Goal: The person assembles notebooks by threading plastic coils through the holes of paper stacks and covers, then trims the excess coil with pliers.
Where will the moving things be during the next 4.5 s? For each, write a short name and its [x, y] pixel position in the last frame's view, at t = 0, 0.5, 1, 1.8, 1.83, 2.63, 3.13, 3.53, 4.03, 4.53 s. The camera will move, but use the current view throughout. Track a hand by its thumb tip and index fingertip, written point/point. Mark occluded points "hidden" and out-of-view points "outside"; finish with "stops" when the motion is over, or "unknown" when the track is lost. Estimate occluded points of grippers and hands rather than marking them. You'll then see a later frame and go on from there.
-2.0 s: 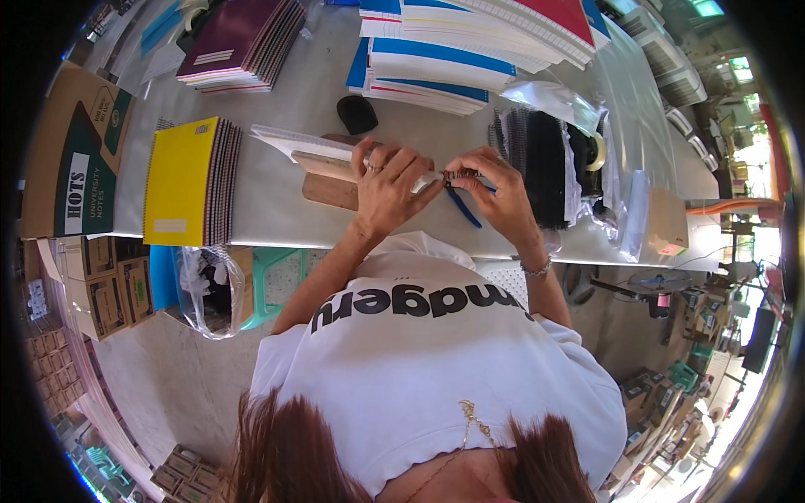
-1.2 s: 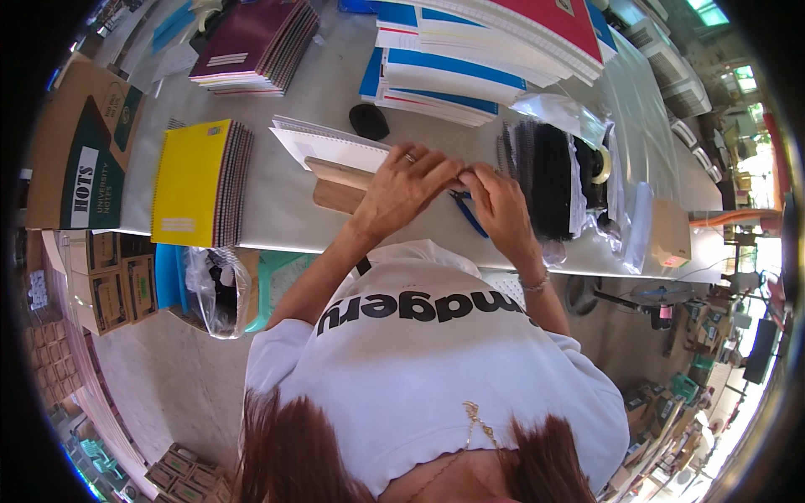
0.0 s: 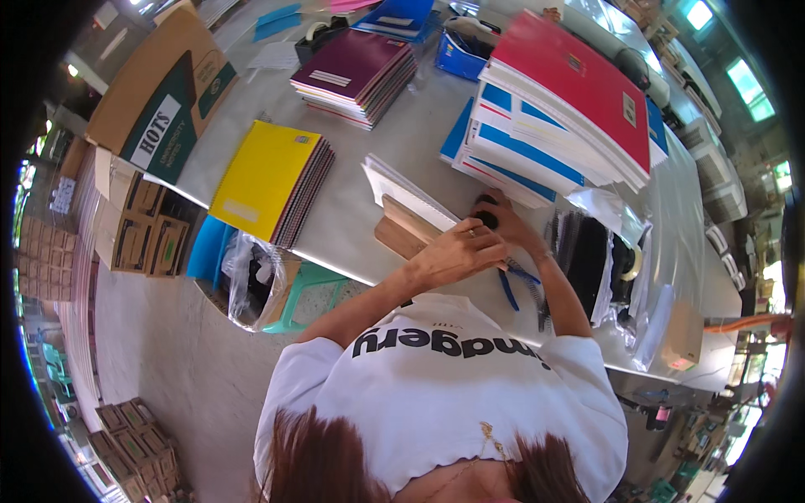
white notebook: [421, 205] [415, 203] [401, 204] [398, 189] [398, 190] [413, 189] [449, 215] stops
black spiral coil: [531, 284] [534, 284] [533, 285] [519, 283] [518, 283] [511, 269] [507, 247] [503, 236] [502, 234] [496, 235]
black rubber pad: [485, 214] [516, 247] [526, 251] [515, 243] [514, 250] [506, 235] [508, 207] [501, 213] [506, 217] [495, 205]
left hand: [499, 269]/[500, 256] [500, 272]/[500, 252] [471, 256]/[464, 235] [470, 249]/[462, 229] [471, 246]/[463, 226] [478, 248]/[476, 201] [468, 226]/[449, 193] [475, 229]/[454, 192] [474, 226]/[455, 190] [457, 219]/[440, 186]
right hand: [480, 232]/[475, 209] [532, 258]/[508, 224] [510, 280]/[498, 252] [490, 269]/[485, 237] [487, 268]/[483, 236] [493, 241]/[498, 227] [517, 184]/[495, 186] [507, 190]/[487, 196] [496, 222]/[504, 210] [489, 187]/[482, 194]

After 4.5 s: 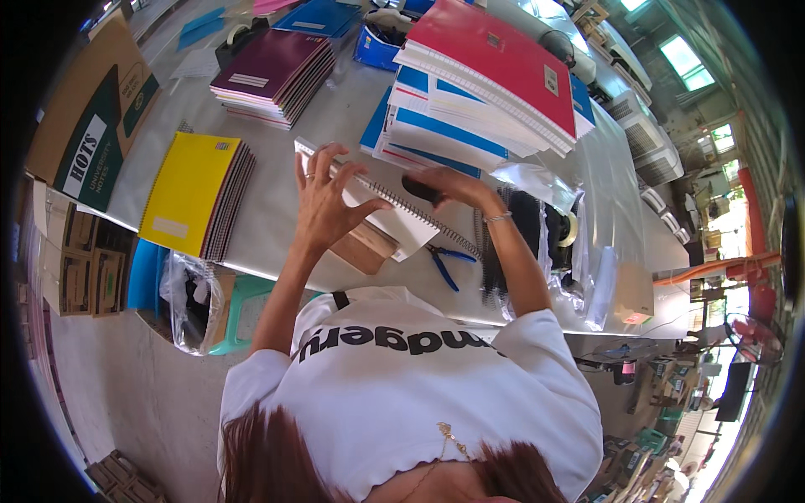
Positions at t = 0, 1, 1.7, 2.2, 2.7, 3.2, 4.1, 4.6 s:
white notebook: [377, 209] [364, 211] [369, 208] [365, 207] [360, 205] [357, 202] [359, 205] [362, 204]
black spiral coil: [425, 219] [405, 223] [416, 221] [406, 216] [401, 214] [384, 201] [390, 210] [392, 205]
black rubber pad: [421, 189] [396, 181] [389, 178] [382, 183] [377, 162] [378, 172] [372, 170] [377, 178]
left hand: [384, 207]/[364, 175] [352, 199]/[325, 164] [356, 199]/[330, 163] [341, 180]/[319, 141] [322, 166]/[313, 132] [317, 160]/[315, 132] stops
right hand: [414, 172]/[407, 180] [413, 166]/[378, 167] [393, 167]/[374, 157] [367, 186]/[363, 164] [365, 146]/[351, 154] [347, 165]/[358, 159] [357, 195]/[351, 180] [376, 187]/[368, 169]

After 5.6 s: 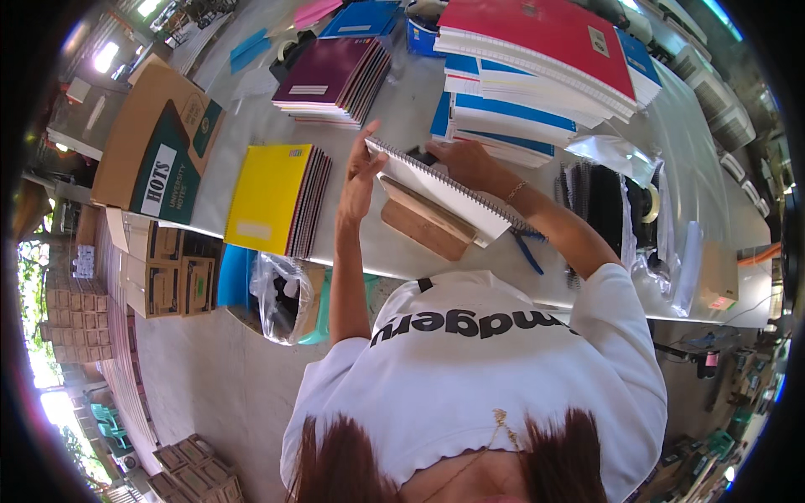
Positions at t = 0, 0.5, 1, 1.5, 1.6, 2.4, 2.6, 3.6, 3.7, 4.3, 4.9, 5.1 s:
white notebook: [440, 192] [434, 189] [454, 198] [487, 202] [484, 205] [470, 201] [467, 198] [417, 198] [306, 188] [227, 203] [265, 201] [268, 195]
black spiral coil: [458, 186] [444, 186] [464, 182] [486, 183] [483, 187] [476, 188] [475, 185] [440, 179] [341, 144] [256, 197] [296, 204] [297, 199]
black rubber pad: [424, 156] [406, 146] [468, 166] stops
blue-handled pliers: [527, 245] [527, 245] [527, 245] [531, 249] [536, 248] [394, 246] [386, 239] [519, 241] [523, 243] stops
wooden stand: [428, 223] [428, 223] [436, 226] [464, 231] [459, 226] stops
left hand: [387, 156]/[378, 124] [385, 160]/[374, 124] [387, 174]/[380, 158] [402, 198]/[400, 191] [399, 196]/[396, 193] [400, 213]/[406, 200] [403, 213]/[407, 201] [394, 195]/[399, 181] [310, 172]/[311, 154] [260, 124]/[263, 105] [282, 188]/[275, 168] [280, 186]/[273, 166]
right hand: [434, 163]/[429, 148] [422, 160]/[413, 143] [484, 186]/[487, 165] [519, 248]/[530, 228] [513, 248]/[527, 227] [412, 246]/[418, 222] [414, 248]/[419, 224] [531, 243]/[534, 230] stops

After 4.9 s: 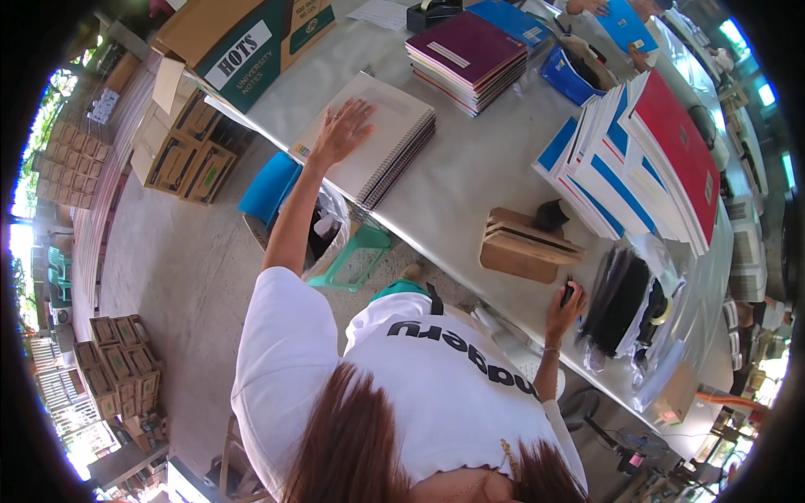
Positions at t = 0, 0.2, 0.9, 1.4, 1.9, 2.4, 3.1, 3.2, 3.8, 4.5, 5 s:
pink notebook: [675, 148] [675, 148] [667, 132] [657, 129] [713, 159] [683, 298] [563, 227] [527, 223] [509, 212] [528, 221] [518, 212]
black spiral coil: hidden hidden hidden hidden hidden hidden hidden hidden [592, 340] [609, 353] [628, 333]
left hand: [373, 129]/[373, 106] [371, 125]/[374, 103] [723, 240]/[727, 201] [697, 205]/[705, 183] unknown
right hand: [563, 289]/[571, 283] [561, 288]/[569, 282] [557, 285]/[566, 280] [555, 283]/[564, 277] [602, 270]/[609, 262] [642, 300]/[650, 285] [579, 258]/[587, 248] [555, 250]/[568, 239] [595, 328]/[610, 330] [622, 343]/[623, 345] [645, 324]/[651, 315]

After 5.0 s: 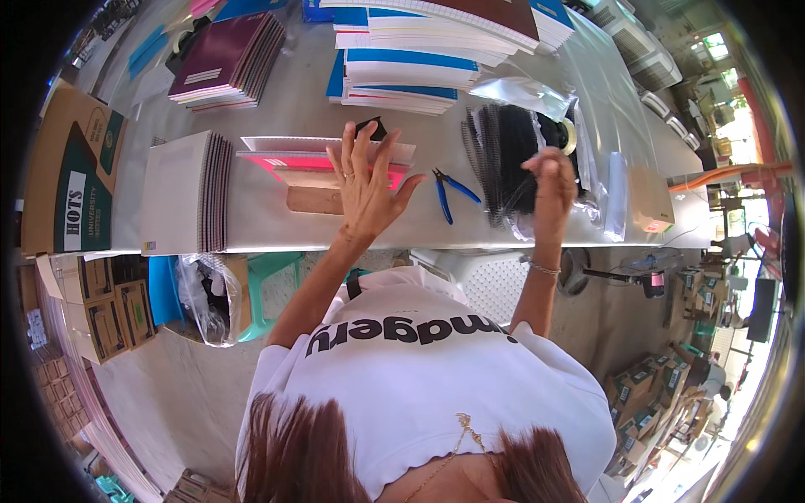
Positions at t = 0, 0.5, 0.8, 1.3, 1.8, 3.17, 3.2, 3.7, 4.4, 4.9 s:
black rubber pad: [371, 128] [371, 128] [371, 128] [371, 128] [371, 128] [371, 128] [371, 128] [399, 130] [403, 141] [429, 156]
pink notebook: [321, 157] [314, 153] [310, 165] [319, 178] hidden [308, 158] [306, 156] [303, 159] [311, 151] [317, 164]
black spiral coil: [527, 182] [437, 148] [424, 175] [420, 205] [419, 206] [442, 179] [441, 177] [450, 215] [469, 215] [444, 181]
left hand: [420, 173]/[397, 139] [412, 159]/[397, 145] [409, 185]/[396, 173] [401, 212]/[390, 199] unknown
right hand: [539, 161]/[540, 148] [434, 153]/[433, 143] [427, 180]/[421, 167] [419, 212]/[410, 203] [423, 210]/[413, 203] [424, 164]/[419, 162] [424, 165]/[417, 163] [387, 152]/[397, 122] [402, 168]/[393, 131] [457, 165]/[415, 144]

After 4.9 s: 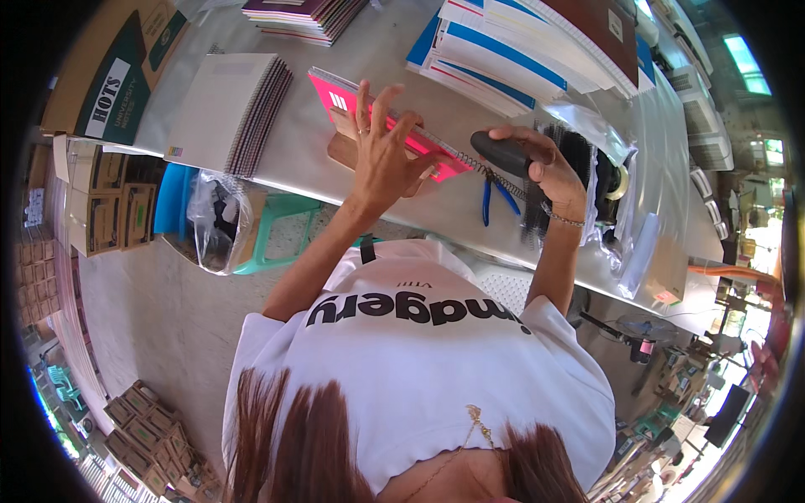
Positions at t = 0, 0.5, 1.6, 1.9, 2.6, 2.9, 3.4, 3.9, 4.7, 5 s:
black rubber pad: [502, 153] [481, 168] [443, 156] [441, 135] [426, 115] [432, 107] [421, 91] [447, 94] [432, 64] [441, 92]
pink notebook: [377, 122] [408, 131] [399, 133] [390, 125] [391, 123] [401, 133] [408, 127] [416, 121] stops
black spiral coil: [501, 182] [501, 203] [489, 220] [475, 207] [468, 201] [469, 185] [457, 166] [468, 146] [462, 139] [457, 137]
left hand: [437, 159]/[421, 126] [434, 156]/[429, 128] [424, 163]/[420, 124] [425, 166]/[421, 110] [426, 164]/[415, 88] [420, 150]/[403, 76] [397, 117]/[367, 67] [399, 103]/[372, 55] [382, 87]/[360, 44] [374, 79]/[362, 46]
right hand: [527, 172]/[489, 137] [474, 174]/[468, 147] [432, 167]/[434, 140] [420, 150]/[427, 125] [406, 130]/[409, 116] [420, 109]/[435, 90] [400, 105]/[408, 88] [435, 94]/[440, 88] [446, 32]/[408, 59] [429, 62]/[440, 84]

